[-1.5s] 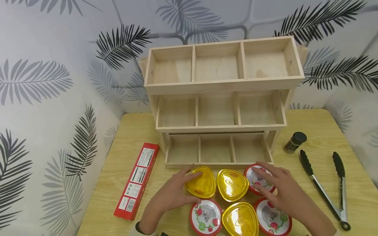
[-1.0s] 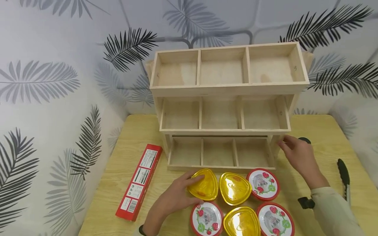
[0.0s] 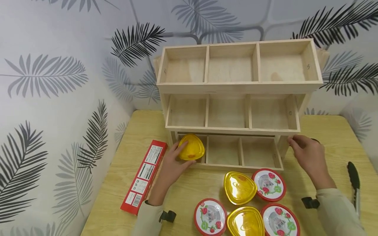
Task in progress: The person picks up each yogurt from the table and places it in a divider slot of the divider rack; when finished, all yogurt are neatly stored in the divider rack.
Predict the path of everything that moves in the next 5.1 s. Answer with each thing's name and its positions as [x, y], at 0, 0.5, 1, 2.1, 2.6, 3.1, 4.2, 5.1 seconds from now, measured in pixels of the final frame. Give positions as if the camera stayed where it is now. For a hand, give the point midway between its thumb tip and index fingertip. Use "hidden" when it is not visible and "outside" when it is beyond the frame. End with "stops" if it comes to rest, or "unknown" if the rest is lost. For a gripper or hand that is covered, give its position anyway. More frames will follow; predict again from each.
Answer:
yogurt cup with yellow lid: [239, 187] [239, 187] [239, 187] [241, 188] [238, 186] [232, 153] [231, 147] [230, 147]
left hand: [192, 149] [195, 145] [198, 145] [238, 188] [235, 185] [231, 154] [232, 146] [168, 132]

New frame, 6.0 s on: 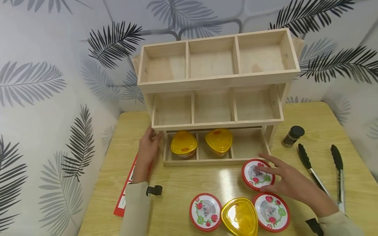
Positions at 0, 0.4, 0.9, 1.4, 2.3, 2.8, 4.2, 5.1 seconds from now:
strawberry yogurt cup with red-rimmed lid: [258, 174] [258, 175] [260, 172] [257, 144] [250, 140] stops
right hand: [253, 175] [251, 176] [253, 174] [250, 149] [243, 143] [244, 140] [239, 223] unknown

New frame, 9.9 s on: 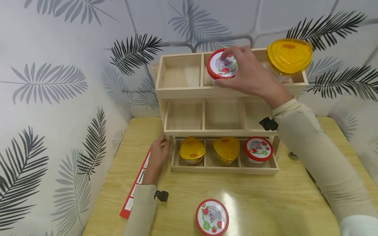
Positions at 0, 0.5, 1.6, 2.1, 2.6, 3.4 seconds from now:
strawberry yogurt cup with red-rimmed lid: [212, 218] [212, 218] [212, 217] [211, 215] [201, 192] [175, 60]
right hand: [217, 74] [217, 72] [210, 223] [210, 221] [206, 198] [179, 75]

